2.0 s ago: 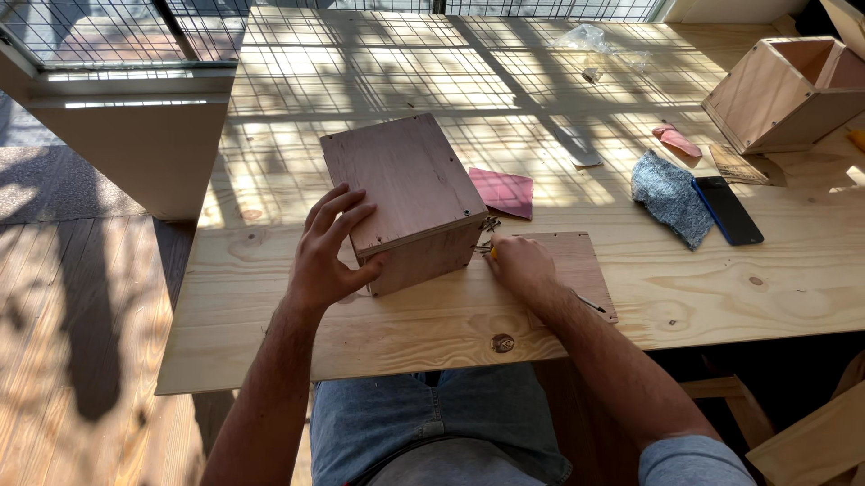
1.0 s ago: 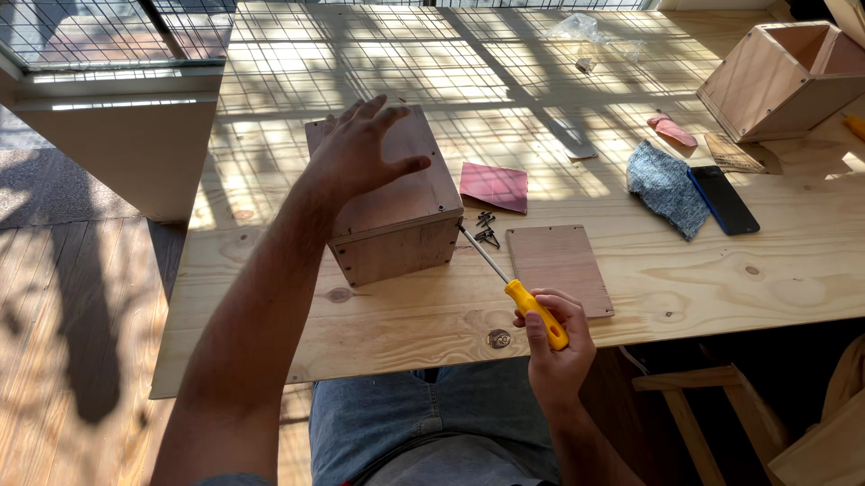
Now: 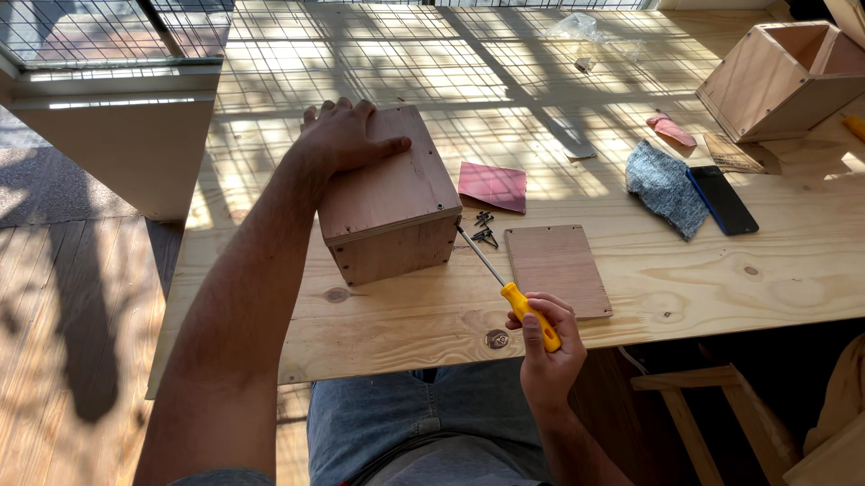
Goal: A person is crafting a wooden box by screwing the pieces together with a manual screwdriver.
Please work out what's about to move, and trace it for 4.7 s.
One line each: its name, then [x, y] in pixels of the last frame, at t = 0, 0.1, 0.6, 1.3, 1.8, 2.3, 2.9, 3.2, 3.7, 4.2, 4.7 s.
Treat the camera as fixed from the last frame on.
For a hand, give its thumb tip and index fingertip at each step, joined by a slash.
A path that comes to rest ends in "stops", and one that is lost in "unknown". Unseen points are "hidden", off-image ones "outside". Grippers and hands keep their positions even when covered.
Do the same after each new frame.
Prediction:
yellow-handled screwdriver: [511, 290] [510, 290] [504, 292] [506, 275] [504, 278] [503, 276] [508, 274] stops
left hand: [411, 142]/[372, 110] [415, 144]/[388, 104] [476, 196]/[441, 204] [472, 187]/[442, 203] [468, 187]/[442, 203] [465, 238]/[477, 238] [460, 234]/[470, 234] [458, 231]/[466, 233] stops
right hand: [528, 317]/[528, 303] [528, 318]/[528, 304] [516, 320]/[518, 301] [515, 306]/[517, 274] [530, 303]/[528, 277] [524, 302]/[541, 281] [539, 300]/[537, 278] [535, 298]/[531, 278] [523, 296]/[545, 274] [537, 296]/[547, 275] [521, 300]/[556, 273]

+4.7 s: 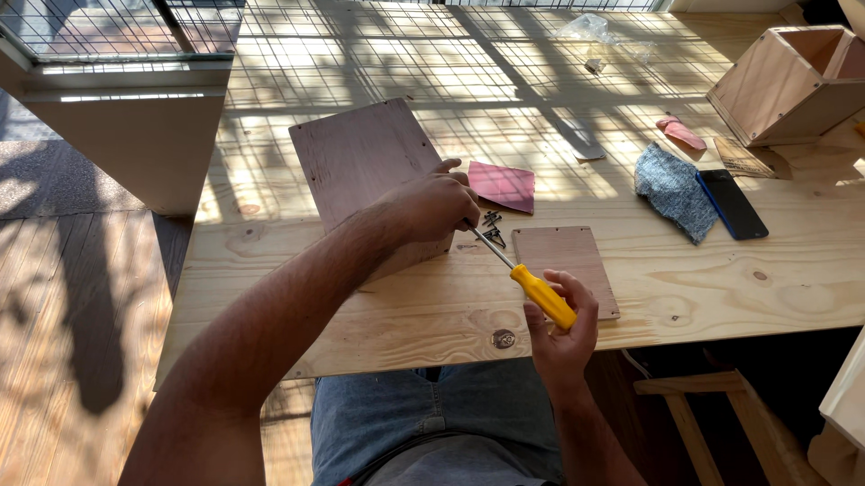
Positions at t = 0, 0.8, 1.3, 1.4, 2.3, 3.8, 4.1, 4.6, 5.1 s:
yellow-handled screwdriver: [522, 274] [520, 274] [517, 276] [517, 275] [515, 280] [481, 258] [482, 261] [476, 239] [506, 218]
left hand: [466, 233]/[473, 230] [466, 235]/[477, 230] [467, 233]/[476, 237] [465, 233]/[474, 234] [464, 234]/[471, 230] [457, 194]/[481, 194] [458, 197]/[480, 197] [458, 198]/[482, 197] [465, 202]/[471, 208]
right hand: [531, 303]/[567, 276] [552, 298]/[554, 273] [529, 310]/[563, 290] [527, 306]/[565, 280] [544, 314]/[537, 285] [456, 214]/[461, 220] [455, 216]/[457, 230] [453, 232]/[466, 238] [483, 222]/[505, 225]

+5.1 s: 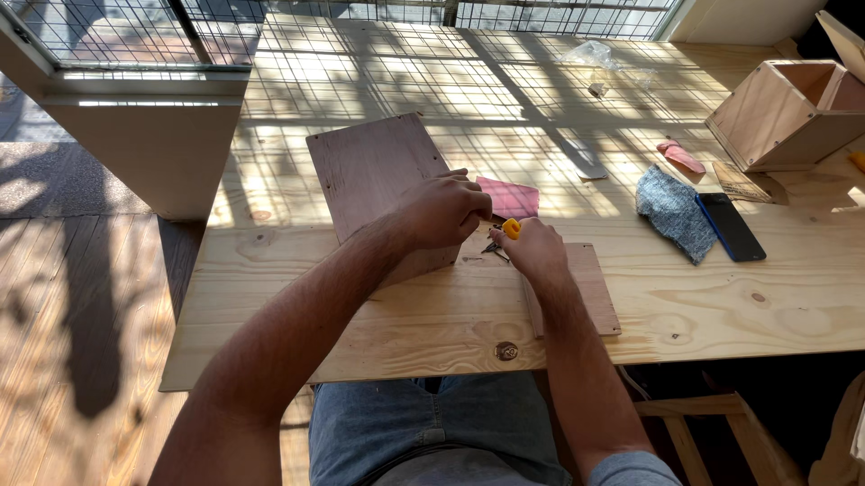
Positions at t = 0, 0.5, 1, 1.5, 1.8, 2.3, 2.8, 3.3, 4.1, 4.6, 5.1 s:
yellow-handled screwdriver: [514, 232] [555, 257] [514, 294] [512, 297] [505, 304] [505, 297] [503, 300] [503, 298] [502, 298] stops
left hand: [476, 215]/[481, 221] [473, 229]/[473, 230] [467, 235]/[469, 232] [469, 233]/[471, 231] [467, 224]/[467, 232] [469, 230]/[470, 228] [470, 229]/[471, 227] [468, 228]/[469, 225] [468, 225]/[481, 214] [470, 242]/[483, 254] [473, 239]/[484, 250]
right hand: [491, 235]/[512, 239] [594, 257]/[577, 254] [533, 307]/[533, 289] [522, 317]/[529, 297] [505, 327]/[516, 301] [509, 310]/[514, 292] [499, 320]/[511, 295] [505, 310]/[505, 291] [507, 304]/[506, 291] [504, 314]/[499, 296] [496, 309]/[498, 299]

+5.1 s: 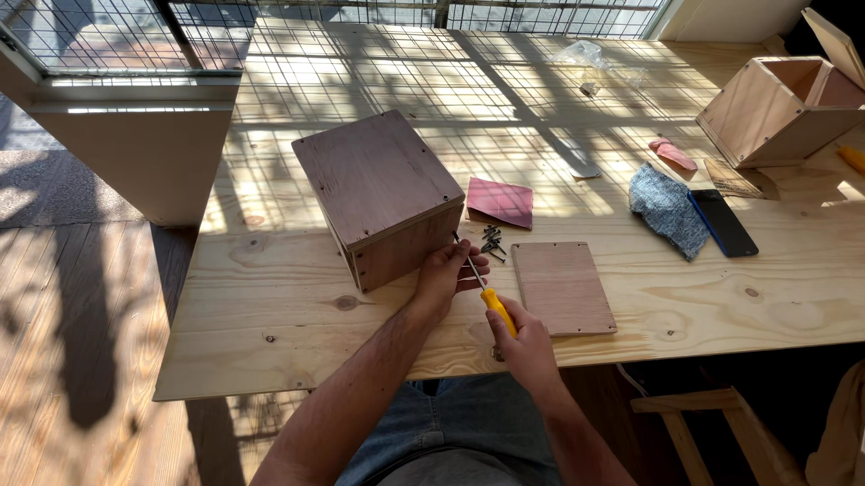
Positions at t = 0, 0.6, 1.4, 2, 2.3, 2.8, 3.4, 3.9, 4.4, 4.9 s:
yellow-handled screwdriver: [489, 296] [492, 287] [505, 275] [505, 273] [508, 270] [505, 278] stops
left hand: [465, 240]/[477, 251] [465, 240]/[480, 245] [431, 233]/[430, 185] [414, 227]/[432, 180] stops
right hand: [489, 310]/[491, 300] [499, 302]/[499, 291] [507, 289]/[517, 271] [517, 281]/[517, 276] [512, 286]/[518, 269] [508, 292]/[526, 269] [530, 281]/[520, 271] [515, 295]/[525, 273] [505, 291]/[523, 272] [502, 295]/[517, 274]

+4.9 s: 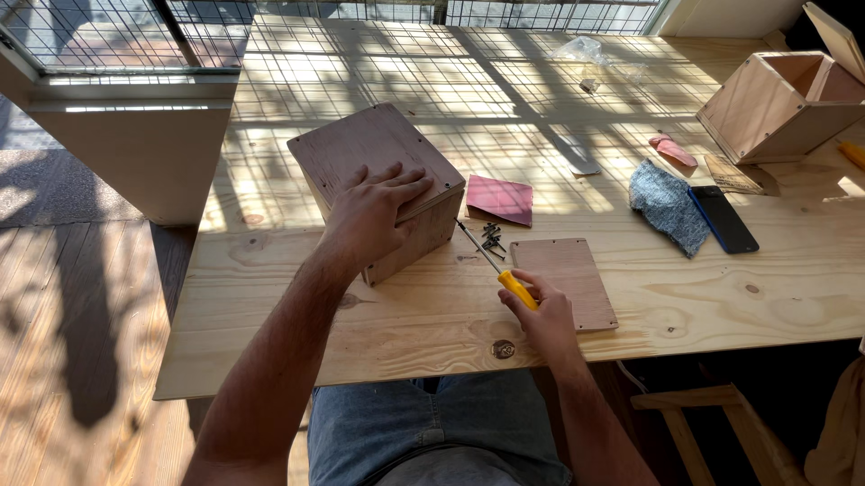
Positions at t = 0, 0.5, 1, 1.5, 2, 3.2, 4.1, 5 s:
yellow-handled screwdriver: [507, 278] [512, 273] [510, 277] [508, 279] [527, 268] [479, 231] [499, 234] [452, 244]
left hand: [415, 225]/[432, 178] [416, 225]/[431, 179] [415, 226]/[432, 179] [415, 225]/[433, 178] [415, 224]/[431, 178] [417, 227]/[432, 179] [429, 225]/[429, 177] [338, 134]/[307, 135]
right hand: [502, 291]/[517, 270] [508, 288]/[536, 260] [501, 285]/[520, 270] [514, 275]/[509, 274] [515, 279]/[518, 268] [450, 216]/[450, 228] [478, 231]/[480, 227] [419, 227]/[447, 209]

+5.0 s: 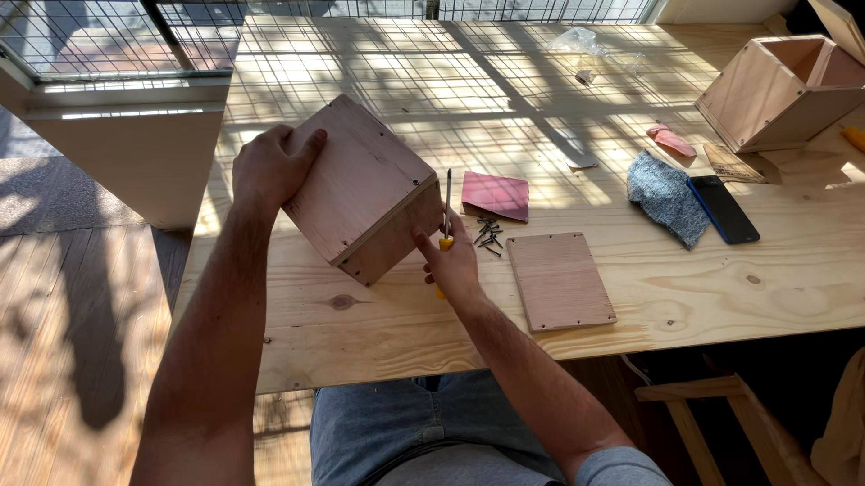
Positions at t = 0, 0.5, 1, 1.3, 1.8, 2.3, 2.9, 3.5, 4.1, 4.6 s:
closed plywood box: [361, 190] [334, 206] [350, 221] stops
yellow-handled screwdriver: [446, 242] [432, 243] [455, 243] [492, 257] [528, 274] [507, 270] [513, 259] [514, 260] [517, 257] [511, 264]
left hand: [327, 134]/[297, 136] [261, 155]/[253, 163] [262, 206]/[288, 208] [232, 214]/[243, 190] [433, 248]/[427, 197] [407, 241]/[433, 197] [422, 212]/[435, 202] [457, 180]/[434, 204] stops
right hand: [411, 226]/[440, 206] [400, 227]/[415, 213] [419, 239]/[438, 201] [473, 272]/[477, 240] [533, 292]/[529, 255] [507, 282]/[501, 248] [533, 275]/[514, 252] [516, 275]/[523, 249] [569, 282]/[565, 249] [529, 291]/[529, 273]

